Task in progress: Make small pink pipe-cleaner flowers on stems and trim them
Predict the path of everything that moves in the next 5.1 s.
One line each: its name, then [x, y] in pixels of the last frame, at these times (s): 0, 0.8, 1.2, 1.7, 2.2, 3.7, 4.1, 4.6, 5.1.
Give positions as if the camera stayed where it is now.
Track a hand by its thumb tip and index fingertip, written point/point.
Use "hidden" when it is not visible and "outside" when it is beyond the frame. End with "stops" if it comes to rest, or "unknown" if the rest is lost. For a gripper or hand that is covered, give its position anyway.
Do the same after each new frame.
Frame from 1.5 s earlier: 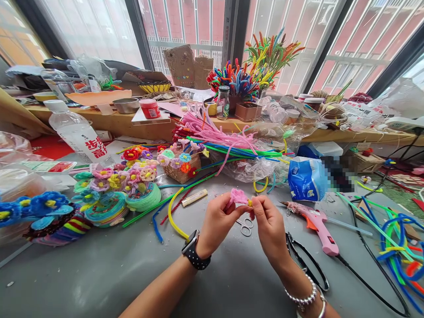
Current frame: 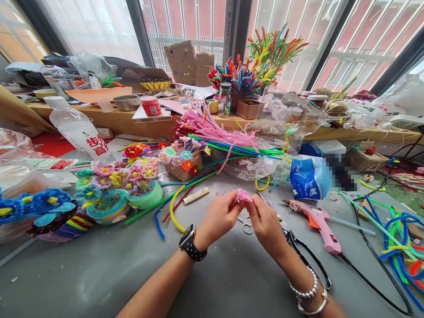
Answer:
pink pipe-cleaner flower: [243, 196] [240, 191] [239, 191] [232, 183] [245, 196] [246, 198] [241, 195] [221, 182] [222, 182]
left hand: [244, 203]/[241, 210] [243, 197]/[242, 203] [245, 198]/[239, 206] [234, 189]/[236, 194] [240, 200]/[244, 204] [240, 201]/[243, 201] [234, 198]/[236, 200] [215, 186]/[217, 191] [216, 187]/[218, 190]
right hand: [248, 203]/[246, 212] [247, 205]/[243, 204] [250, 204]/[245, 203] [257, 197]/[254, 198] [255, 201]/[252, 203] [257, 197]/[253, 198] [251, 199]/[249, 201] [249, 199]/[250, 203] [244, 198]/[244, 201]

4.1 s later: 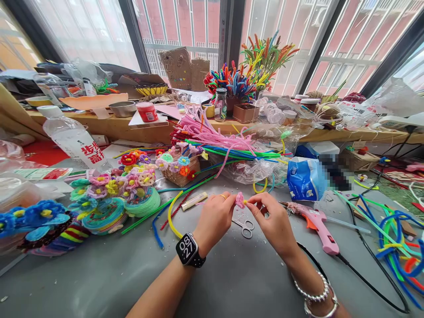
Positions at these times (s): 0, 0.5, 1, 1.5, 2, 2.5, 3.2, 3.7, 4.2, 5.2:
pink pipe-cleaner flower: [240, 200] [220, 186] [220, 187] [220, 187] [220, 188] [220, 186] [230, 188] [232, 190] stops
pink hot glue gun: [314, 218] [314, 218] [314, 218] [314, 218] [314, 218] [311, 217] [268, 183] [280, 184] stops
left hand: [233, 202]/[235, 205] [213, 192]/[216, 196] [215, 193]/[217, 195] [214, 193]/[216, 196] [214, 193]/[216, 197] [215, 192]/[218, 195] [222, 193]/[228, 193] [225, 193]/[229, 187] [227, 194]/[229, 193] [227, 195]/[230, 193]
right hand: [250, 203]/[247, 205] [248, 202]/[248, 206] [242, 202]/[242, 205] [245, 198]/[245, 201] [295, 208]/[293, 213] [302, 221]/[314, 222] [264, 194]/[271, 189] [274, 199]/[288, 186] [277, 200]/[291, 186] [277, 201]/[290, 186]

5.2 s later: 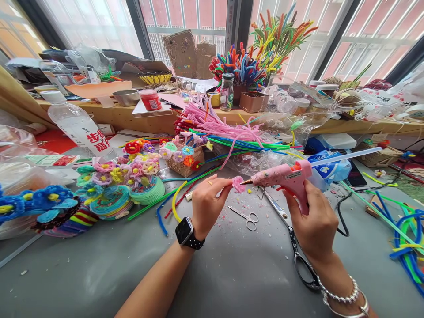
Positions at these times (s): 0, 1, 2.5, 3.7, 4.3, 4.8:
pink pipe-cleaner flower: [238, 184] [239, 184] [237, 181] [192, 158] [197, 158] [202, 160]
pink hot glue gun: [292, 176] [292, 176] [291, 176] [313, 181] [319, 202] [317, 207]
left hand: [231, 186]/[234, 185] [232, 186]/[234, 187] [231, 186]/[231, 187] [197, 162]/[198, 161] [201, 164]/[202, 163] [207, 168]/[210, 166]
right hand: [285, 194]/[300, 178] [286, 195]/[300, 179] [284, 193]/[299, 177] [309, 204]/[302, 190] [329, 223]/[324, 212] [255, 184]/[251, 186]

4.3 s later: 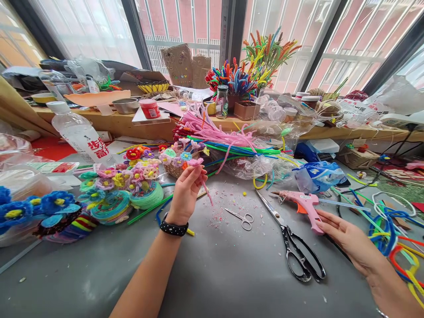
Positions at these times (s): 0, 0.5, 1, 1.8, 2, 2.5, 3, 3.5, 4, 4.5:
pink pipe-cleaner flower: [196, 163] [201, 165] [212, 171] [229, 184] stops
small yellow pom-pom: [244, 193] [244, 193] [240, 189] [232, 180] [231, 179] [230, 181] [231, 182] stops
left hand: [199, 169]/[200, 168] [205, 172]/[207, 171] [215, 176]/[216, 176] [228, 188]/[231, 187] [228, 188]/[232, 185] [230, 189]/[235, 190] [231, 190]/[234, 192] [233, 191]/[236, 192] [233, 192]/[236, 195] [233, 191]/[236, 192]
right hand: [316, 221]/[313, 211] [250, 187]/[246, 189] [245, 193]/[245, 195] [236, 177]/[239, 170] [236, 176]/[238, 172] [235, 178]/[236, 176] [236, 179]/[234, 177] [237, 181]/[234, 181] [237, 182]/[233, 183] [240, 179]/[238, 177]

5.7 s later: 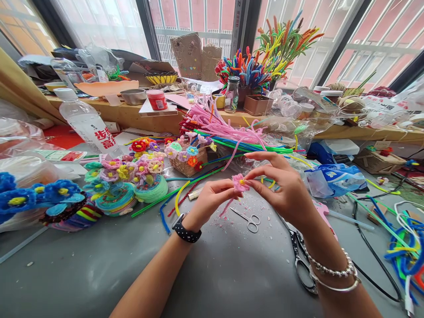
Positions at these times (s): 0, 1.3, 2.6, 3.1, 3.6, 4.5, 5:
pink pipe-cleaner flower: [240, 183] [242, 181] [241, 182] [243, 181] [243, 182] [239, 178] [233, 172]
small yellow pom-pom: [242, 182] [243, 181] [242, 182] [244, 181] [245, 183] [241, 177] [234, 169]
left hand: [242, 190]/[244, 193] [240, 189]/[243, 195] [242, 190]/[243, 198] [241, 190]/[240, 199] [242, 191]/[242, 199] [241, 186]/[243, 192] [232, 179]/[240, 184]
right hand: [249, 181]/[246, 182] [258, 174]/[251, 170] [252, 180]/[245, 183] [257, 178]/[249, 178] [255, 179]/[249, 184] [258, 176]/[249, 174] [271, 166]/[269, 164]

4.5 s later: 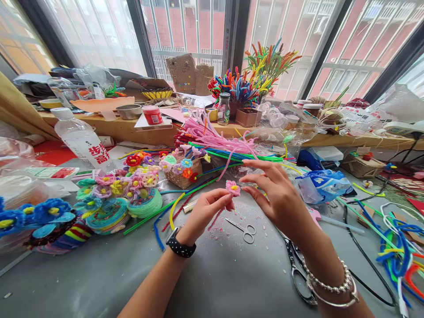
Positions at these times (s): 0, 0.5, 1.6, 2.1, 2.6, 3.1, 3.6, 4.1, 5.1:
pink pipe-cleaner flower: [233, 188] [226, 183] [215, 171] [224, 179] [219, 175] [219, 175] [223, 178] [222, 177] [220, 177]
small yellow pom-pom: [234, 187] [227, 180] [215, 167] [224, 175] [220, 171] [220, 171] [224, 174] [223, 174] [220, 175]
pink hot glue gun: [314, 216] [314, 216] [314, 216] [314, 216] [314, 216] [310, 218] [310, 218] [309, 216] [305, 212]
left hand: [234, 196]/[237, 202] [225, 189]/[233, 194] [220, 186]/[223, 184] [230, 196]/[232, 194] [227, 192]/[229, 190] [227, 190]/[229, 190] [229, 194]/[231, 193] [229, 193]/[230, 192] [226, 191]/[227, 186]
right hand: [249, 186]/[241, 184] [261, 176]/[259, 174] [222, 209]/[224, 217] [228, 218]/[229, 226] [292, 233]/[290, 234] [323, 242]/[321, 235] [321, 246]/[320, 239] [320, 241]/[325, 232] [285, 227]/[283, 219]

